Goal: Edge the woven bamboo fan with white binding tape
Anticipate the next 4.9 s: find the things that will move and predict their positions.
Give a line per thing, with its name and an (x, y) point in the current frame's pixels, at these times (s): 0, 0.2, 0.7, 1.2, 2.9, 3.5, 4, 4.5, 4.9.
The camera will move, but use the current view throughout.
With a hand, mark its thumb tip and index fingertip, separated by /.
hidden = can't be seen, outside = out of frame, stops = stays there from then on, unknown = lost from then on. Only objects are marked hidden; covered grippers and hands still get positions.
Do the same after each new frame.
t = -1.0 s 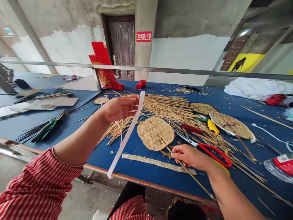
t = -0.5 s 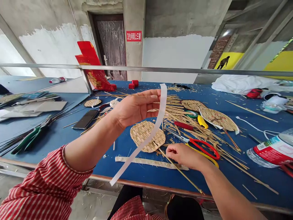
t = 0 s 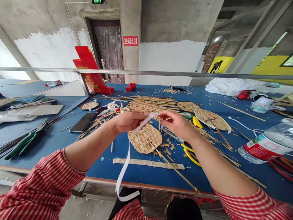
white binding tape strip: (129, 153) (125, 154) (129, 160) (128, 161) (95, 174) (96, 173) (97, 172) (97, 174) (96, 175)
woven bamboo fan with handle: (146, 140) (146, 140) (147, 141) (142, 141) (139, 141) stops
red and yellow handled scissors: (187, 149) (187, 149) (187, 149) (187, 149) (219, 171) (214, 183) (209, 186) (203, 190) (197, 193)
left hand: (149, 115)/(150, 118) (145, 116)/(145, 120) (151, 134)/(150, 137) (148, 139)/(143, 142) (133, 157)/(128, 160) (133, 154)/(128, 157) (134, 155)/(131, 158) (133, 161)/(129, 162) (134, 162)/(130, 163)
right hand: (160, 122)/(158, 119) (162, 142)/(163, 144) (162, 154)/(164, 157) (152, 164)/(152, 156) (226, 171)/(211, 163) (196, 176)/(202, 184) unknown

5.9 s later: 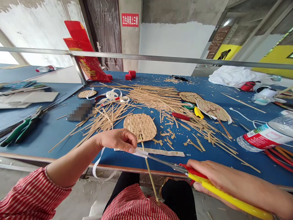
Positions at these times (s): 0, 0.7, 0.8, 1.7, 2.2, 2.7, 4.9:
red and yellow handled scissors: (201, 179) (200, 178) (200, 178) (198, 179) (198, 179) (197, 179) (209, 159)
left hand: (135, 153)/(130, 153) (135, 154)/(131, 154) (135, 154)/(131, 154) (135, 155)/(130, 154) (134, 156)/(130, 155) (134, 156)/(130, 155) (132, 148)/(127, 150)
right hand: (195, 183)/(193, 181) (194, 183)/(191, 180) (193, 183)/(191, 179) (192, 184)/(190, 180) (194, 185)/(191, 182) (191, 185)/(189, 179) (205, 151)/(200, 147)

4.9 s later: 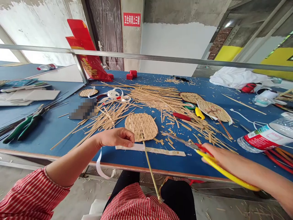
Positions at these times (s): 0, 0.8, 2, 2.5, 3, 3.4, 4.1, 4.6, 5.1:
white binding tape strip: (98, 161) (99, 158) (124, 140) (126, 134) (131, 136) (128, 132) (126, 136) stops
woven bamboo fan with handle: (141, 129) (141, 129) (166, 126) (163, 129) (162, 129) (164, 129) (162, 137) stops
red and yellow handled scissors: (211, 159) (227, 149) stops
left hand: (134, 147)/(130, 149) (135, 140)/(130, 143) (152, 116)/(151, 119) (153, 111)/(154, 113) (156, 110)/(155, 111) (155, 104)/(154, 107) (162, 119)/(160, 124) (163, 121)/(161, 125) (163, 120)/(156, 125)
right hand: (207, 151)/(201, 147) (163, 173)/(152, 172) (184, 78)/(173, 86) (169, 115)/(162, 106) (167, 117)/(166, 103) (172, 116)/(169, 96) (172, 127)/(166, 107) (173, 127)/(166, 108) (173, 124)/(174, 113)

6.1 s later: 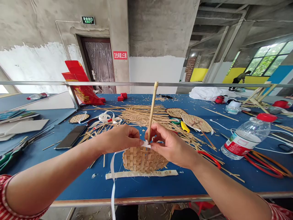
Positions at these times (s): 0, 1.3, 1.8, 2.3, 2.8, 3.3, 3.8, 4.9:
white binding tape strip: (112, 163) (112, 164) (112, 165) (112, 166) (113, 170) (113, 177) (110, 190) (113, 181)
left hand: (144, 142)/(135, 147) (145, 141)/(135, 146) (145, 141)/(133, 146) (147, 145)/(136, 148) (148, 150)/(135, 148) (143, 152)/(135, 151) (140, 148)/(131, 149) (145, 144)/(130, 148)
right hand: (151, 145)/(148, 139) (152, 146)/(152, 145) (154, 144)/(153, 147) (154, 147)/(156, 150) (154, 149)/(155, 152) (154, 152)/(155, 154) (150, 149)/(150, 152) (150, 144)/(150, 147)

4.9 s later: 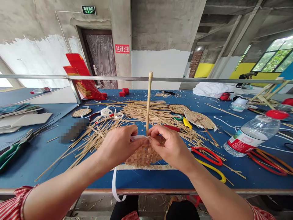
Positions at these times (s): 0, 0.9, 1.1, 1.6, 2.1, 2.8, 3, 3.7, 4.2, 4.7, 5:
white binding tape strip: (115, 172) (113, 171) (110, 170) (111, 167) (113, 166) (113, 166) (113, 166) (111, 162) (112, 159) stops
woven bamboo fan with handle: (145, 155) (146, 153) (145, 153) (145, 154) (145, 153) (144, 152) (144, 152) (147, 152) (146, 148) stops
left hand: (146, 139)/(132, 142) (147, 138)/(134, 141) (146, 138)/(134, 140) (147, 140)/(132, 141) (147, 141)/(136, 143) (145, 138)/(133, 143) (145, 139)/(133, 143) (147, 140)/(141, 140) (145, 136)/(138, 137) (146, 134)/(138, 136) (146, 136)/(135, 136)
right hand: (152, 139)/(152, 141) (154, 139)/(147, 132) (156, 138)/(145, 133) (148, 138)/(147, 138) (149, 136)/(148, 136) (153, 133)/(144, 134) (153, 134)/(147, 136) (150, 136)/(148, 144) (150, 132)/(146, 137) (153, 128)/(142, 130) (150, 131)/(147, 132)

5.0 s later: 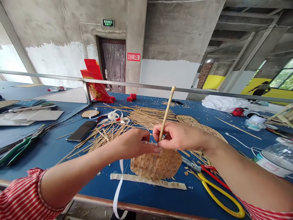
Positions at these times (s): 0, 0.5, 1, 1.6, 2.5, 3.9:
left hand: (157, 149)/(145, 147) (158, 149)/(144, 146) (159, 147)/(145, 148) (157, 148)/(147, 150) (153, 145)/(141, 144) (159, 149)/(144, 145)
right hand: (162, 144)/(159, 145) (161, 144)/(159, 145) (163, 143)/(154, 146) (159, 140)/(156, 149) (154, 138)/(151, 140) (158, 141)/(157, 143)

